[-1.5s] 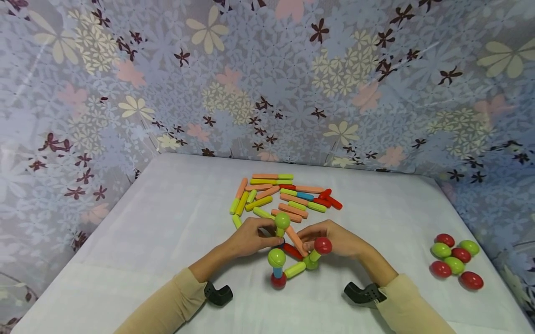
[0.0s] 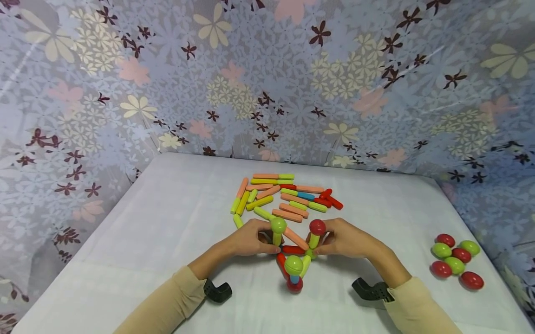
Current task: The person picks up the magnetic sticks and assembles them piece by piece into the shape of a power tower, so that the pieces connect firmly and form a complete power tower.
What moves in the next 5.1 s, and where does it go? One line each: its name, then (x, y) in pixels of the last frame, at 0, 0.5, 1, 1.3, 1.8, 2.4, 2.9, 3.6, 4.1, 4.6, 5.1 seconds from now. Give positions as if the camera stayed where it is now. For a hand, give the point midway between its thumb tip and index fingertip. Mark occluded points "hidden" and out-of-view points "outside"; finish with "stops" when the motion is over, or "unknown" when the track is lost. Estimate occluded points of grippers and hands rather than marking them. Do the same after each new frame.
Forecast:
long orange magnetic stick: (295, 238) (293, 237) (283, 242) (276, 243) (277, 241) (277, 241) (277, 241) (277, 243) (276, 240) (288, 261) (285, 262)
long orange magnetic stick: (288, 215) (288, 215) (288, 215) (288, 215) (296, 219) (305, 226) (296, 238) (295, 241) (295, 235) (283, 239) (277, 240)
left hand: (286, 244) (283, 248) (294, 227) (294, 227) (292, 226) (292, 228) (293, 226) (292, 230) (282, 223) (288, 225) (292, 222)
right hand: (317, 247) (314, 242) (302, 239) (296, 235) (303, 221) (312, 231) (303, 242) (309, 247) (313, 253) (306, 238) (300, 227)

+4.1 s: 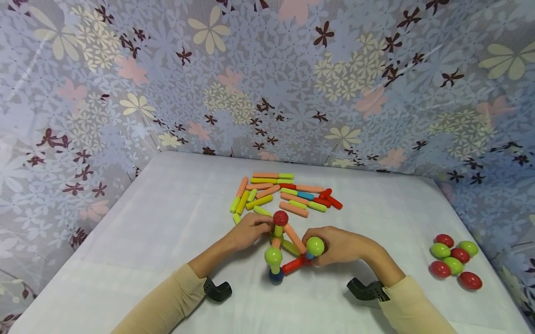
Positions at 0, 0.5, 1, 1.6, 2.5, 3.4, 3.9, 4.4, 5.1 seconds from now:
long orange magnetic stick: (276, 243) (288, 264) (285, 265) (286, 264) (286, 264) (286, 264) (302, 253) (310, 238) (309, 239)
long orange magnetic stick: (295, 238) (283, 242) (277, 243) (278, 243) (278, 243) (277, 244) (277, 245) (287, 251) (287, 251)
long orange magnetic stick: (293, 210) (293, 210) (293, 210) (300, 218) (295, 240) (295, 242) (293, 234) stops
left hand: (283, 225) (288, 228) (293, 225) (295, 227) (294, 226) (294, 228) (281, 221) (286, 218) (284, 223)
right hand: (313, 256) (306, 240) (300, 229) (312, 220) (301, 244) (309, 263) (316, 244) (322, 208) (326, 203)

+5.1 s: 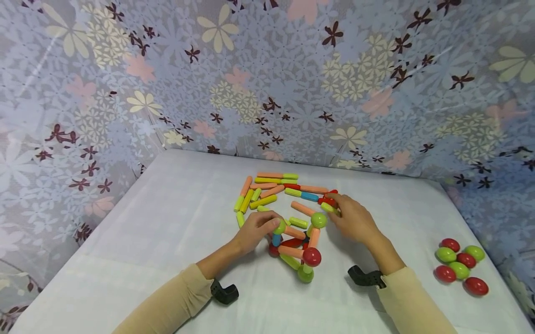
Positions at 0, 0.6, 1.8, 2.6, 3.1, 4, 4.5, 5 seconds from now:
magnetic stick-and-ball tower: (300, 246) (299, 246) (297, 246) (290, 243) (290, 243) (289, 245) (295, 247) (291, 249)
long orange magnetic stick: (314, 238) (314, 238) (310, 239) (296, 234) (294, 234) (294, 236) (284, 241) hidden
long orange magnetic stick: (291, 251) (291, 251) (290, 252) (293, 254) (292, 255) (292, 255) (301, 235) (294, 235)
long orange magnetic stick: (295, 233) (295, 233) (294, 234) (280, 246) hidden hidden (294, 261) (293, 264)
short lime magnetic stick: (329, 209) (300, 219) (295, 223) (279, 228) (277, 231) (277, 231) (298, 251) (296, 252)
short lime magnetic stick: (298, 223) hidden hidden hidden (303, 214) (298, 227) (285, 232) (280, 235)
left hand: (288, 223) (291, 226) (291, 234) (290, 206) (289, 209) (289, 209) (289, 218) (291, 212)
right hand: (330, 205) (306, 219) (310, 224) (302, 219) (309, 218) (308, 230) (306, 217) (292, 230)

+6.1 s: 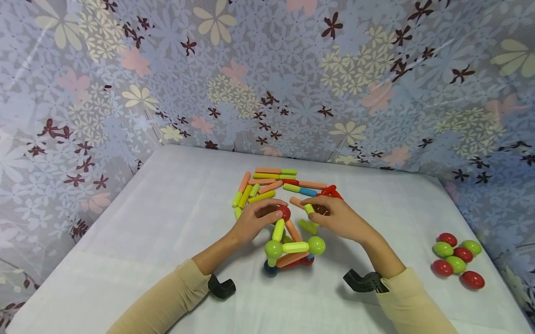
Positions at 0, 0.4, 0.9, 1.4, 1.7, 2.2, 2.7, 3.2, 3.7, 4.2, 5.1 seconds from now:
magnetic stick-and-ball tower: (291, 245) (291, 246) (290, 244) (291, 243) (296, 237) stops
short lime magnetic stick: (295, 248) (295, 248) (294, 245) (294, 244) (311, 230) stops
short lime magnetic stick: (278, 230) (278, 230) (278, 230) (278, 230) (290, 232) stops
short lime magnetic stick: (310, 211) (303, 224) (295, 226) (297, 225) (297, 215) stops
short lime magnetic stick: (308, 227) (308, 227) (308, 227) (308, 227) hidden hidden hidden (321, 196) (317, 201) stops
short red magnetic stick: (339, 197) (339, 197) (339, 197) (339, 197) (339, 197) (339, 197) (339, 197) (338, 197) (338, 198) (338, 198) (314, 232)
right hand: (309, 210) (306, 218) (305, 222) (316, 235) (320, 217) (318, 217) (325, 224) (326, 196) (329, 196) (346, 202) (321, 228)

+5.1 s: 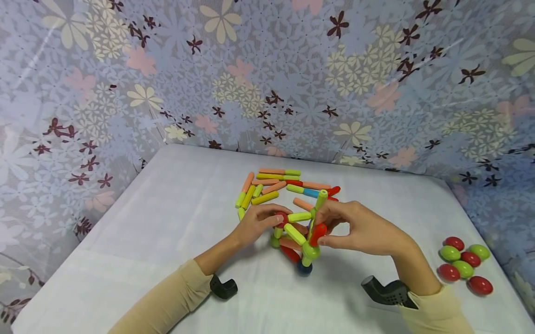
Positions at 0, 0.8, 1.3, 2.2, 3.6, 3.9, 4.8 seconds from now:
short lime magnetic stick: (242, 213) (242, 213) (242, 220) (278, 205) stops
green magnetic ball: (450, 253) (450, 253) (450, 253) (450, 253) (450, 253) (450, 253) (438, 249)
left hand: (293, 214) (291, 215) (260, 204) (284, 204) (289, 219) stops
right hand: (325, 230) (330, 228) (318, 229) (315, 228) (402, 230) (435, 241) (432, 245)

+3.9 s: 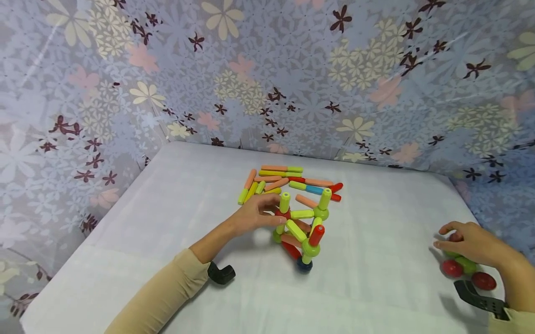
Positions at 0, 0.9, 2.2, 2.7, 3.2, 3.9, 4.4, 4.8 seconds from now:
green magnetic ball: (451, 254) (442, 242) (332, 185) stops
red magnetic ball: (455, 241) (455, 241) (455, 241) (455, 241) (446, 230) (293, 182) (288, 188) (288, 188)
right hand: (438, 235) (435, 239) (407, 190) (463, 237) (445, 223) (304, 184) (305, 190) (370, 205)

